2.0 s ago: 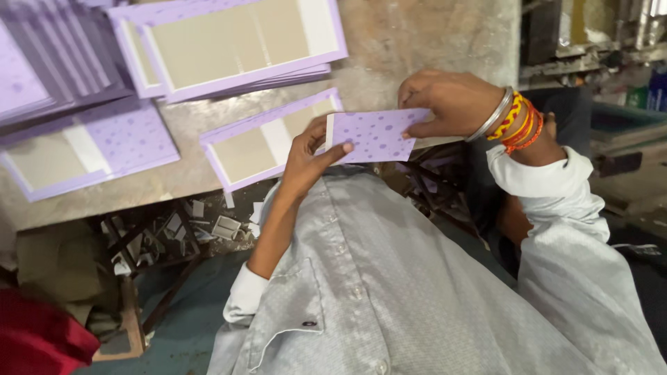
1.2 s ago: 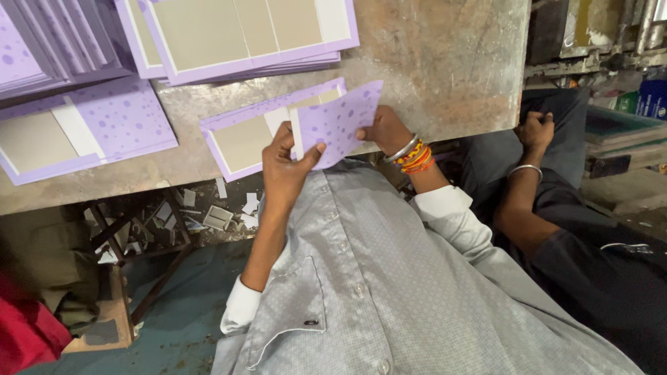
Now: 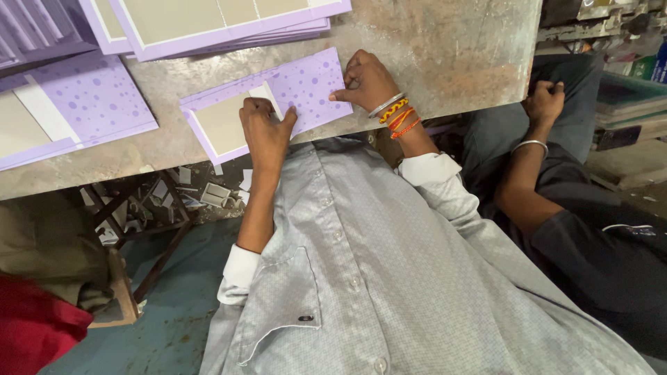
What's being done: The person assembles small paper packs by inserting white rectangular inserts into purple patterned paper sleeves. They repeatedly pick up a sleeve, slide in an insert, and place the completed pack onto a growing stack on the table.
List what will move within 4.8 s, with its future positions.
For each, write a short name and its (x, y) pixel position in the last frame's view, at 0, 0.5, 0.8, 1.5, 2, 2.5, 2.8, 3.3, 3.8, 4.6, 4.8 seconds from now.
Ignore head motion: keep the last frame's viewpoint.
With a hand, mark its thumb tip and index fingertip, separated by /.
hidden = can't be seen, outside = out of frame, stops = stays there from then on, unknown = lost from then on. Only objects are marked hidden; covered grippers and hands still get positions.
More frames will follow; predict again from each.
purple-edged cardboard cover: (236, 17) (236, 17) (236, 17) (236, 17) (236, 17) (236, 17) (236, 17) (236, 17) (236, 17) (280, 101) (284, 99)
left hand: (293, 112)/(276, 111) (293, 112)/(277, 110) (293, 110)/(277, 110) (292, 108)/(274, 108) (294, 109)/(272, 107) (298, 111)/(258, 94) (298, 112)/(257, 93) (296, 113)/(259, 94) (264, 121)/(248, 95) (225, 121)/(153, 101) (218, 116)/(160, 96)
right hand: (332, 100)/(348, 88) (331, 98)/(348, 87) (331, 98)/(348, 87) (332, 100)/(354, 90) (334, 99)/(357, 79) (333, 64)/(360, 48) (329, 66)/(357, 47) (329, 67)/(357, 47) (373, 33)/(386, 9) (355, 101)/(375, 71) (412, 56)/(421, 33)

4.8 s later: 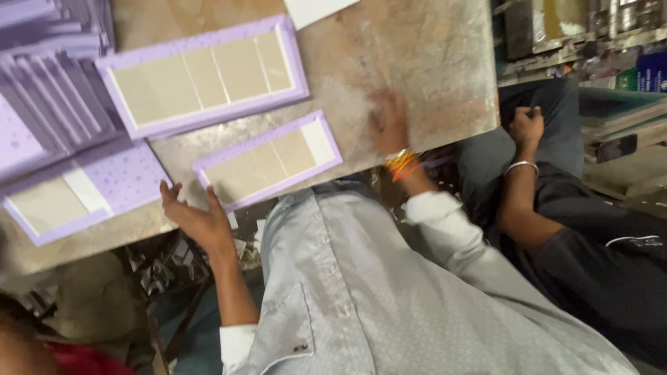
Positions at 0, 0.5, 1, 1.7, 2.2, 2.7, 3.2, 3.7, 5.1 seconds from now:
purple dotted paper sheet: hidden outside (375, 113) (306, 201) (300, 176) (298, 169) (297, 169) (297, 168) (295, 174)
purple-edged cardboard cover: (268, 164) (260, 168) (263, 186) stops
left hand: (213, 187)/(163, 181) (241, 182)/(204, 174) (330, 180)/(296, 136) (290, 231)/(281, 223) (285, 193)/(277, 191) (286, 189)/(273, 190) (285, 190)/(273, 191) (285, 190)/(272, 192) (286, 191)/(253, 186)
right hand: (376, 108)/(379, 89) outside (414, 127)/(411, 104) (354, 192)/(325, 157) (326, 175)/(332, 160) (320, 167)/(333, 154) (320, 168)/(331, 160) (320, 168)/(330, 159) (312, 148)/(329, 128)

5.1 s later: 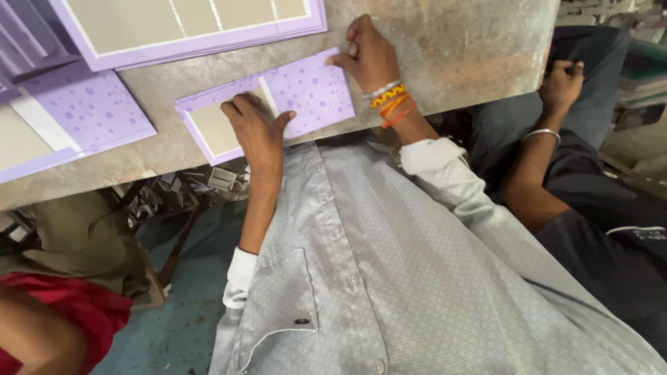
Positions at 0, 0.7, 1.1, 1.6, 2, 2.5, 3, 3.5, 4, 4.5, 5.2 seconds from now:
purple dotted paper sheet: hidden hidden hidden hidden hidden outside outside (414, 68) (340, 131) (319, 124) (313, 113)
purple-edged cardboard cover: (194, 20) outside outside (285, 99) (284, 99) (268, 98) (273, 121) stops
left hand: (295, 115)/(255, 103) (271, 116)/(257, 103) (207, 104)/(183, 100) (219, 119)/(161, 97) (210, 111)/(161, 100) (231, 111)/(199, 99) (257, 98)/(228, 80) (364, 114)/(349, 59) (320, 178)/(312, 175) (293, 158)/(287, 154) (298, 142)/(284, 141)
right hand: (329, 64)/(355, 40) (307, 10)/outside outside (369, 96)/(392, 53) (413, 39)/(426, 4) outside unknown

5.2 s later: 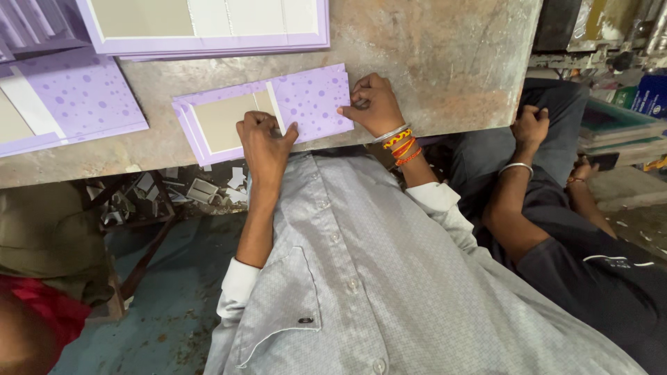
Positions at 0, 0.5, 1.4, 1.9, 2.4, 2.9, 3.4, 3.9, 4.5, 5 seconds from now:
purple-edged cardboard cover: (206, 18) (206, 18) (206, 18) (206, 18) (206, 18) (206, 18) (213, 7) (272, 11) (250, 0) (301, 19)
purple-edged cardboard cover: hidden hidden hidden hidden hidden hidden hidden (136, 7) (221, 57) (223, 6)
left hand: (295, 129)/(280, 126) (295, 128)/(280, 127) (295, 128)/(280, 127) (295, 127)/(281, 127) (297, 126)/(272, 117) (298, 124)/(265, 114) (289, 132)/(268, 119) (268, 123)/(255, 117) (221, 106)/(204, 109) (157, 59)/(126, 59)
right hand: (341, 113)/(355, 106) (340, 112)/(354, 107) (340, 111)/(351, 104) (340, 111)/(354, 99) (343, 87)/(373, 65) (357, 135)/(369, 99) (310, 18)/(341, 9) (367, 15)/outside (345, 3)/outside (404, 39)/(434, 9)

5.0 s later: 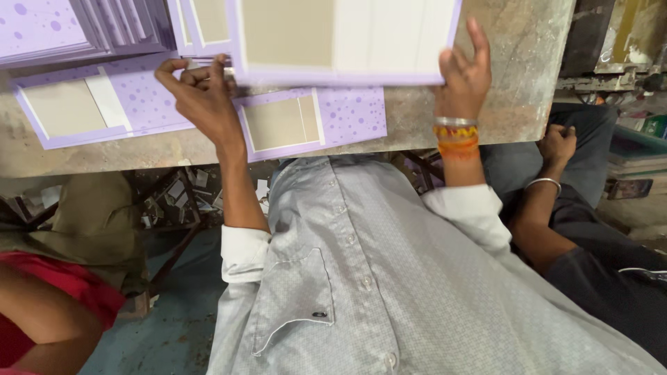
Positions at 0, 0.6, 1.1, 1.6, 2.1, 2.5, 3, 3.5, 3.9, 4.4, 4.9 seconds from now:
purple dotted paper sheet: hidden hidden hidden hidden (382, 119) (365, 140) (345, 127) (345, 120) stops
purple-edged cardboard cover: (344, 33) (312, 120) (307, 114) (304, 126) stops
left hand: (216, 64)/(190, 63) (260, 139)/(235, 131) (258, 132)/(239, 129) (309, 140)/(284, 115) (371, 147)/(364, 138) (349, 164)/(341, 162) (326, 138)/(316, 137) (326, 134)/(310, 131) stops
right hand: (442, 52)/(473, 25) (416, 109)/(427, 85) unknown

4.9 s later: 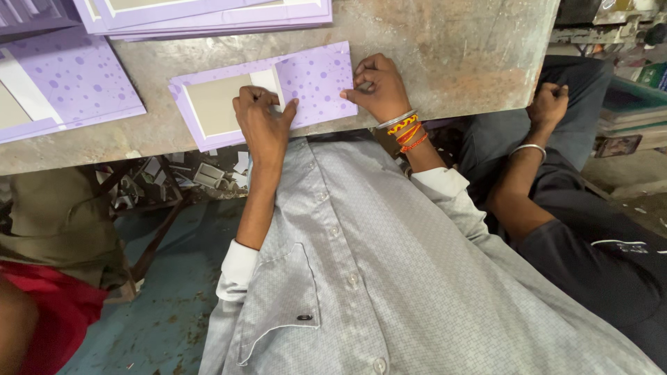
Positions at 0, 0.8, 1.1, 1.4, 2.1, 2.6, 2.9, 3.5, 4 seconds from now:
purple dotted paper sheet: (316, 85) (313, 86) (310, 85) (309, 86) (314, 88) (313, 88) (312, 90) (351, 85) (350, 83)
purple-edged cardboard cover: (203, 6) (203, 6) (203, 6) (203, 6) (203, 6) (203, 6) (203, 6) (203, 6) outside
left hand: (295, 106)/(278, 104) (294, 107)/(278, 105) (293, 106)/(277, 104) (292, 105)/(274, 103) (294, 106)/(274, 102) (296, 105)/(256, 81) (291, 103)/(256, 78) (267, 98)/(260, 76) (238, 123)/(220, 97)
right hand: (343, 96)/(357, 89) (342, 97)/(355, 90) (339, 99)/(368, 73) (338, 90)/(370, 59) (354, 122)/(378, 89) (358, 23)/outside (325, 83)/(341, 44) (320, 84)/(332, 62) outside

